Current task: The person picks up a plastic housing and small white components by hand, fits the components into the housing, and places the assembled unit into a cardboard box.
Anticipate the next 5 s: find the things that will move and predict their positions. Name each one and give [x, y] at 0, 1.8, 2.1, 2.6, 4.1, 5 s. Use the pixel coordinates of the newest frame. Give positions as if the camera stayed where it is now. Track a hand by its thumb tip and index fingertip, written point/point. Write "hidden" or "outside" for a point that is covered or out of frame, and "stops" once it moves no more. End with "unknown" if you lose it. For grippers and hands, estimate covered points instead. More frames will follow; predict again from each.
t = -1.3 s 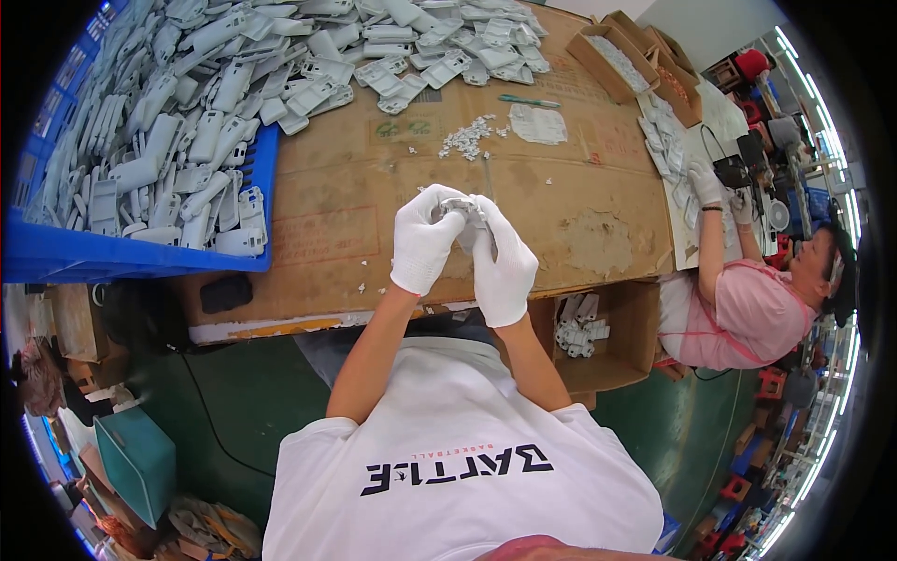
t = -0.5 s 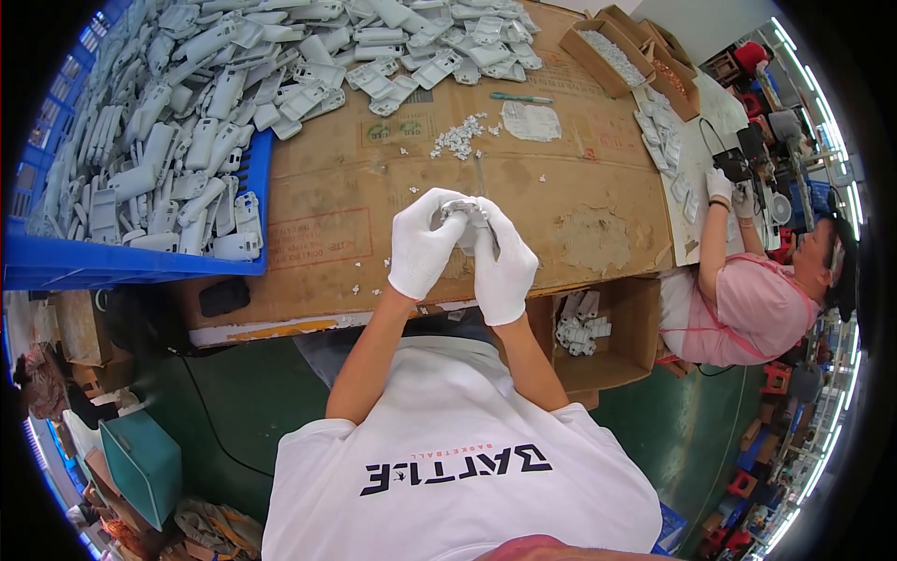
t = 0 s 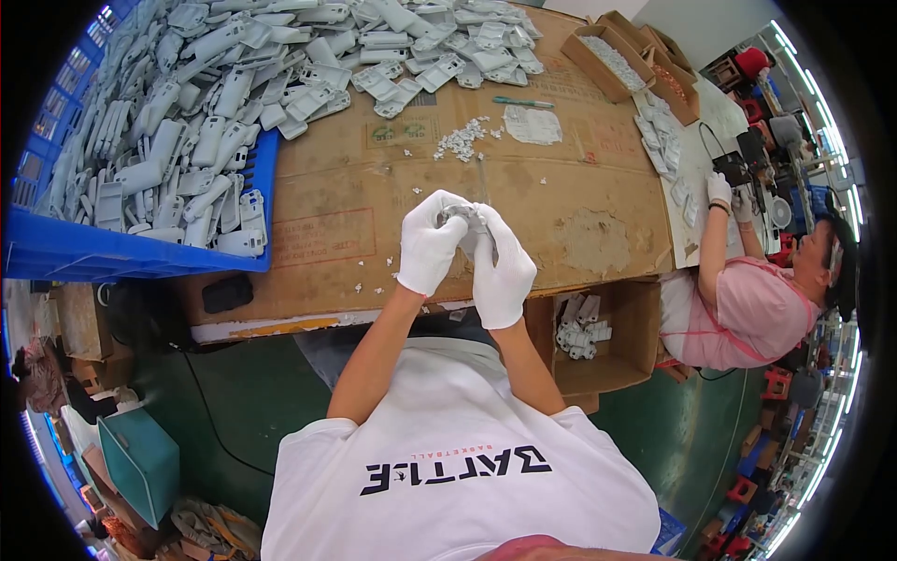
white plastic housing: [464, 222] [594, 156] [608, 129] hidden hidden hidden
white plastic housing: [310, 101] hidden [298, 100] [377, 176] [403, 231] [403, 240]
left hand: [459, 220]/[468, 212] [350, 109]/[340, 100] [314, 107]/[310, 101] [371, 179]/[379, 171] [407, 222]/[408, 209] [415, 224]/[416, 217]
right hand: [485, 234]/[486, 208] [595, 153]/[597, 154] [602, 135]/[606, 131] [486, 156]/[489, 155] [422, 220]/[409, 203] [429, 230]/[419, 211]

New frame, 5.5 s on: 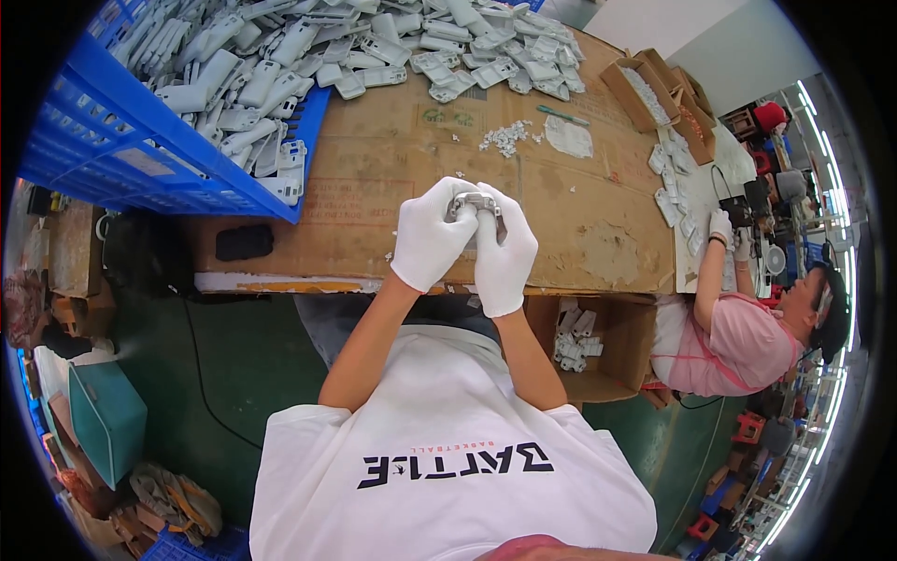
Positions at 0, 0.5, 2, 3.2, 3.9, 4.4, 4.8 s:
white plastic housing: [474, 209] [476, 213] [481, 220] [672, 189] hidden hidden hidden
white plastic housing: [279, 188] [279, 188] [279, 188] hidden [267, 140] [406, 151] [461, 192]
left hand: [468, 205]/[475, 195] [470, 215]/[476, 202] [472, 223]/[478, 206] [321, 145]/[307, 124] [286, 138]/[284, 142] [414, 169]/[404, 163] [459, 193]/[445, 156]
right hand: [485, 211]/[484, 189] [485, 211]/[480, 193] [486, 229]/[489, 198] [661, 188]/[663, 190] [478, 206]/[488, 205] [496, 208]/[497, 210] [476, 192]/[478, 179]

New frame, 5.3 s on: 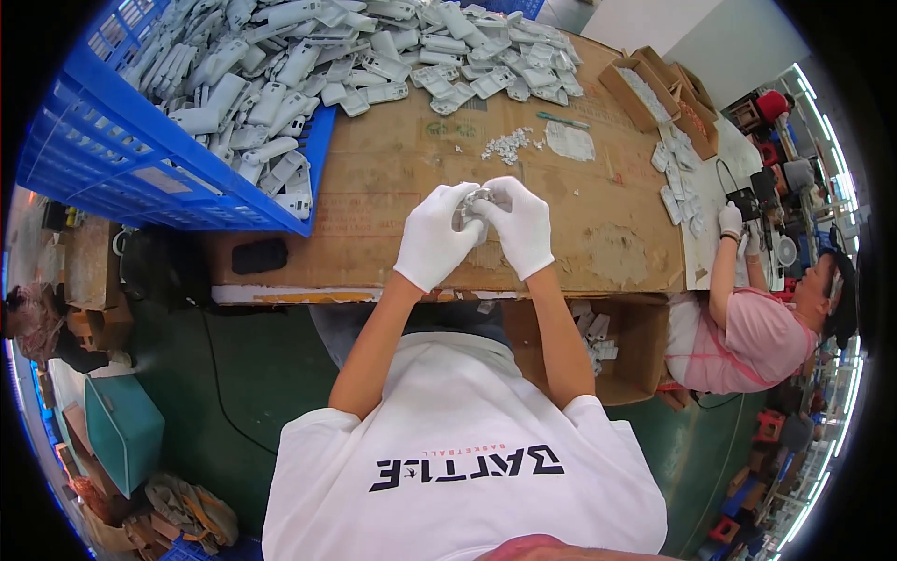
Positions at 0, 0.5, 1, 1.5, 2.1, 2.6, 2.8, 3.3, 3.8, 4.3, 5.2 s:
white plastic housing: [472, 212] [473, 206] [473, 211] [479, 229] [481, 216] [452, 228] [467, 223] [449, 216] [454, 215] [470, 221] [477, 211]
left hand: [470, 217]/[474, 189] [467, 205]/[466, 190] [467, 210]/[466, 196] [464, 222]/[469, 199] [459, 209]/[466, 196] [439, 226]/[446, 209] [454, 222]/[457, 205] [441, 218]/[444, 205] [450, 218]/[453, 204] [464, 223]/[469, 205] [469, 209]/[469, 196]
right hand: [478, 203]/[483, 193] [478, 204]/[482, 176] [481, 208]/[482, 188] [479, 220]/[479, 205] [473, 213]/[478, 199] [450, 227]/[445, 214] [464, 224]/[456, 212] [455, 220]/[441, 198] [463, 218]/[453, 199] [477, 222]/[471, 204] [483, 239]/[500, 200]

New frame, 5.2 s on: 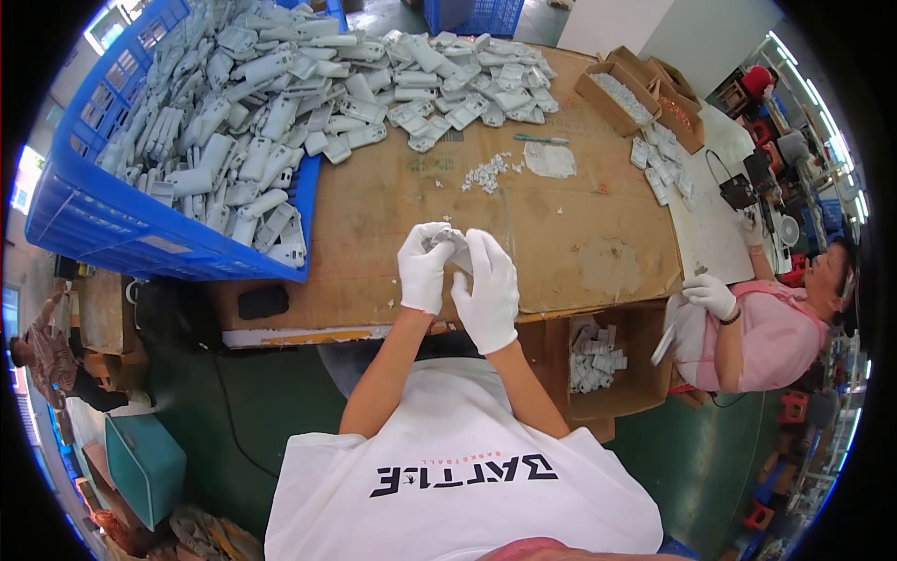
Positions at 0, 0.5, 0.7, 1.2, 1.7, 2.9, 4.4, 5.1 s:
white plastic housing: [454, 247] [617, 197] [659, 194] hidden hidden hidden hidden hidden
white plastic housing: hidden hidden [323, 150] [369, 222] [414, 227] [439, 251] [454, 254] [489, 247]
left hand: [453, 241]/[452, 229] [364, 166]/[357, 145] [327, 156]/[328, 152] [383, 241]/[372, 237] [413, 230]/[407, 209] [431, 252]/[435, 237] [449, 252]/[454, 243] [500, 239]/[507, 235]
right hand: [469, 270]/[478, 232] [607, 206]/[628, 206] [630, 194]/[655, 191] [518, 164]/[522, 164] [461, 208]/[455, 205] [443, 250]/[439, 219] [470, 268]/[465, 236] [514, 258]/[518, 229]

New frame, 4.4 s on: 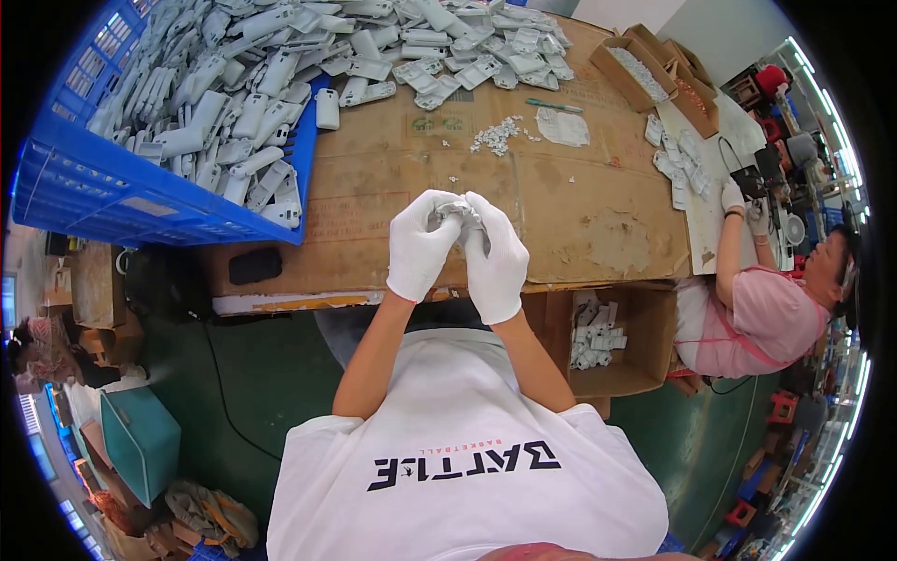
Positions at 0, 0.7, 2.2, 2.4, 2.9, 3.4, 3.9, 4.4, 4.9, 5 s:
white plastic housing: [458, 219] [499, 212] [681, 199] stops
white plastic housing: [327, 109] [327, 109] [320, 101] [357, 162] [380, 191] [423, 203] [443, 219] [442, 217] [446, 227] [447, 229]
left hand: [455, 215]/[461, 206] [510, 205]/[517, 201] [327, 102]/[323, 99] [357, 176]/[354, 167] [374, 189]/[365, 170] [436, 207]/[426, 180] [449, 217]/[447, 198] [446, 212]/[446, 200] [444, 218]/[444, 209] [446, 220]/[447, 211]
right hand: [477, 234]/[474, 198] [524, 225]/[530, 195] [497, 156]/[496, 150] [497, 162]/[497, 160] [497, 165]/[495, 165] [442, 201]/[442, 193] [455, 206]/[447, 201] [459, 208]/[452, 186] [458, 217]/[450, 209] [460, 218]/[452, 212]

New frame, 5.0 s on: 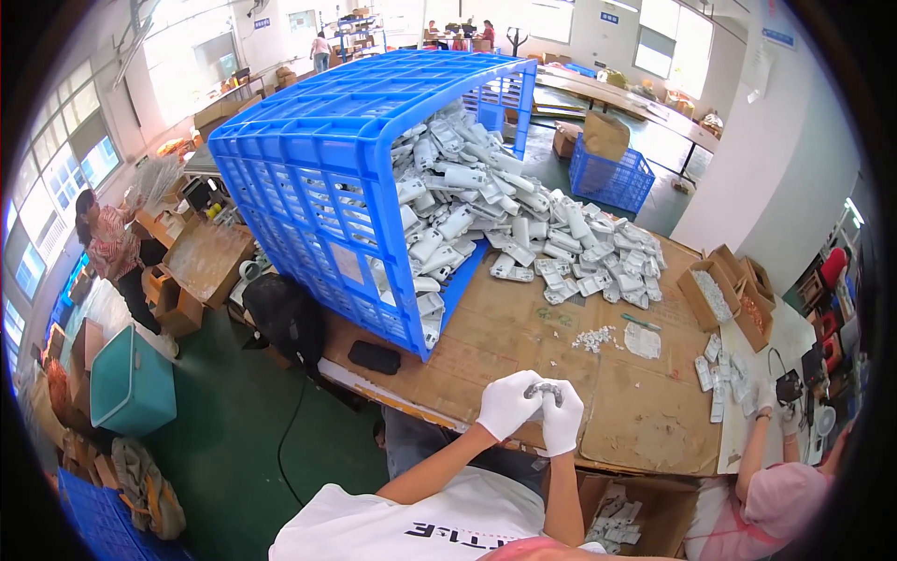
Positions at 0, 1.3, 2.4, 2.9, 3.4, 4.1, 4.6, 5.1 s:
white plastic housing: [544, 394] [546, 389] [568, 382] [711, 385] [710, 378] stops
white plastic housing: hidden hidden hidden hidden hidden [535, 259] [554, 331] [564, 348]
left hand: [539, 390]/[542, 384] [538, 397]/[541, 381] [552, 385]/[551, 371] [542, 290]/[558, 281] [535, 271]/[534, 271] [534, 262]/[531, 256] [557, 334]/[552, 322] [558, 358]/[562, 339]
right hand: [548, 392]/[543, 386] [547, 391]/[542, 383] [567, 390]/[571, 376] [698, 385]/[697, 391] [616, 346]/[615, 343] [622, 347]/[623, 346] [567, 329]/[570, 323] [572, 343]/[569, 336]

